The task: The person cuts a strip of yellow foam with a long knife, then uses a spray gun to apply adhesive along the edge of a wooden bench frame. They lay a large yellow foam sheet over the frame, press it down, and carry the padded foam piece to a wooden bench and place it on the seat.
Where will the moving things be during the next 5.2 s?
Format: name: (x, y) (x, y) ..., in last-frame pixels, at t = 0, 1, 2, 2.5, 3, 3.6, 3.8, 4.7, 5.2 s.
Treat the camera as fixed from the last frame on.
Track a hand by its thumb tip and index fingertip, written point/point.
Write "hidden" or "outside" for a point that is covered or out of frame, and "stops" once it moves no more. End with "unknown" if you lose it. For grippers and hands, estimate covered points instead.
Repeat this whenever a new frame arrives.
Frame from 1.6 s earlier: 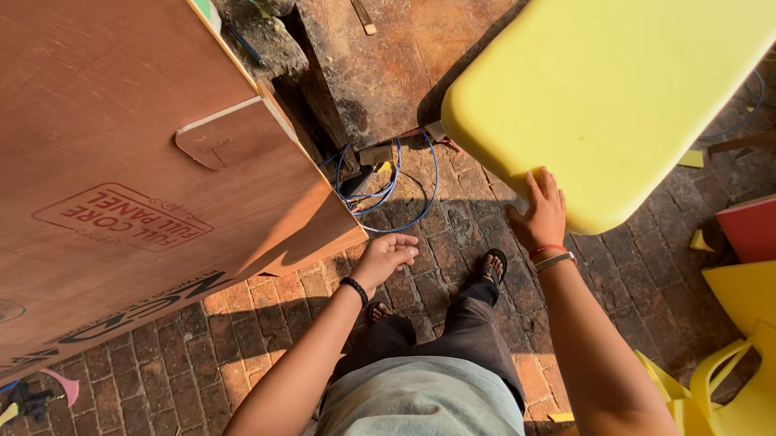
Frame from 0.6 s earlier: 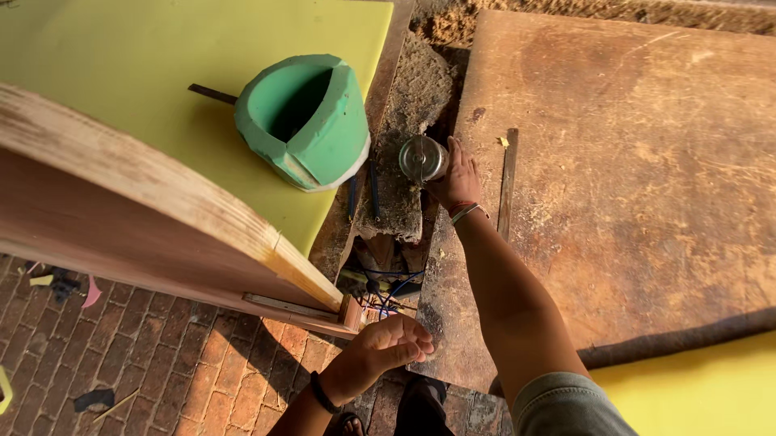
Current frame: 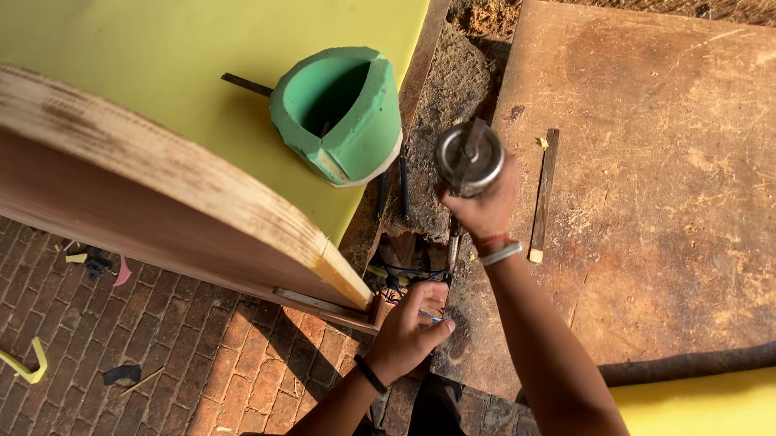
metal spray gun with canister: (469, 163) outside outside outside outside outside outside outside outside
left hand: (452, 328)/(445, 294) outside outside outside outside outside outside outside outside
right hand: (436, 187)/(486, 143) outside outside outside outside outside outside outside outside

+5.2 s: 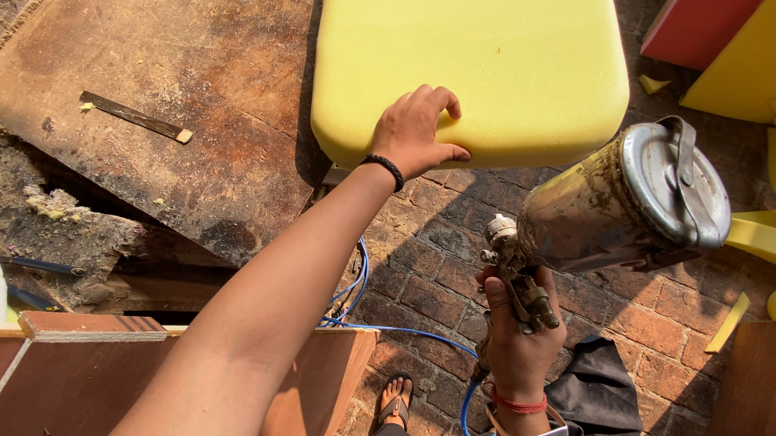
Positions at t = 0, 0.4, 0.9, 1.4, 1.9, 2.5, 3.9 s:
metal spray gun with canister: (576, 228) (624, 214) (538, 80) outside outside outside outside
left hand: (470, 160)/(449, 116) (462, 153)/(450, 112) (301, 336)/(316, 305) (77, 320)/(75, 289) outside outside/(14, 161) outside
right hand: (495, 281)/(511, 257) (527, 277)/(542, 250) (463, 224)/(471, 179) (79, 147)/(103, 101) (64, 195)/(72, 165) (130, 185)/(127, 184) outside

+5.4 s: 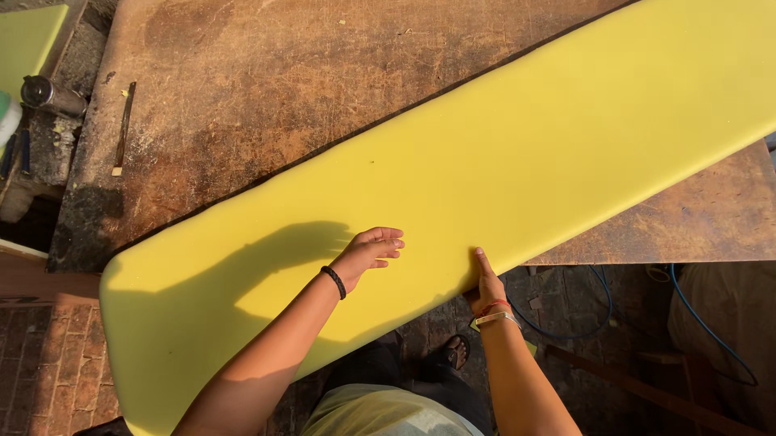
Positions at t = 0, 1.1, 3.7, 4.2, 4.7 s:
long yellow foam-padded board: (449, 188) (500, 249) outside outside outside
left hand: (399, 241)/(401, 237) (403, 180)/(387, 163) outside outside unknown
right hand: (480, 245)/(473, 251) (518, 324)/(499, 326) unknown

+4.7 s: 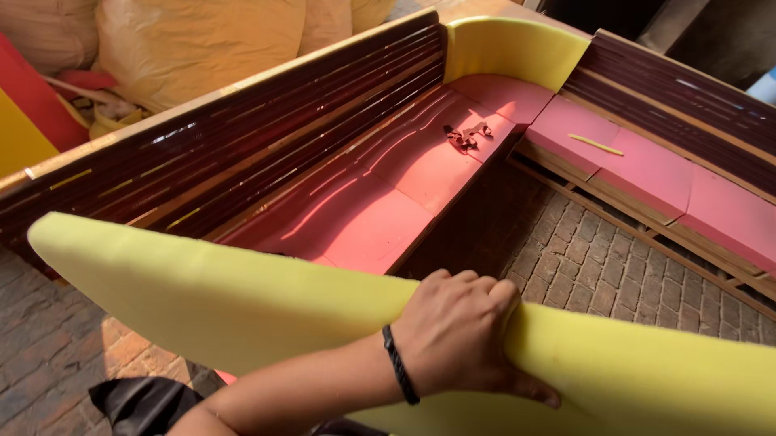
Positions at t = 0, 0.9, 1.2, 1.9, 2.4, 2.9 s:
long yellow foam-padded board: (388, 351) (479, 162) (495, 136) (455, 150) (456, 153) (444, 153)
left hand: (547, 415)/(491, 317) (508, 89)/(479, 90) (484, 84)/(462, 92) (426, 116)/(414, 129) (420, 125)/(402, 120) (442, 179)/(423, 175)
right hand: outside/(550, 415) (536, 210)/(526, 200) (525, 162)/(514, 159) (494, 167)/(483, 171) (484, 168)/(476, 172) (486, 168)/(487, 174)

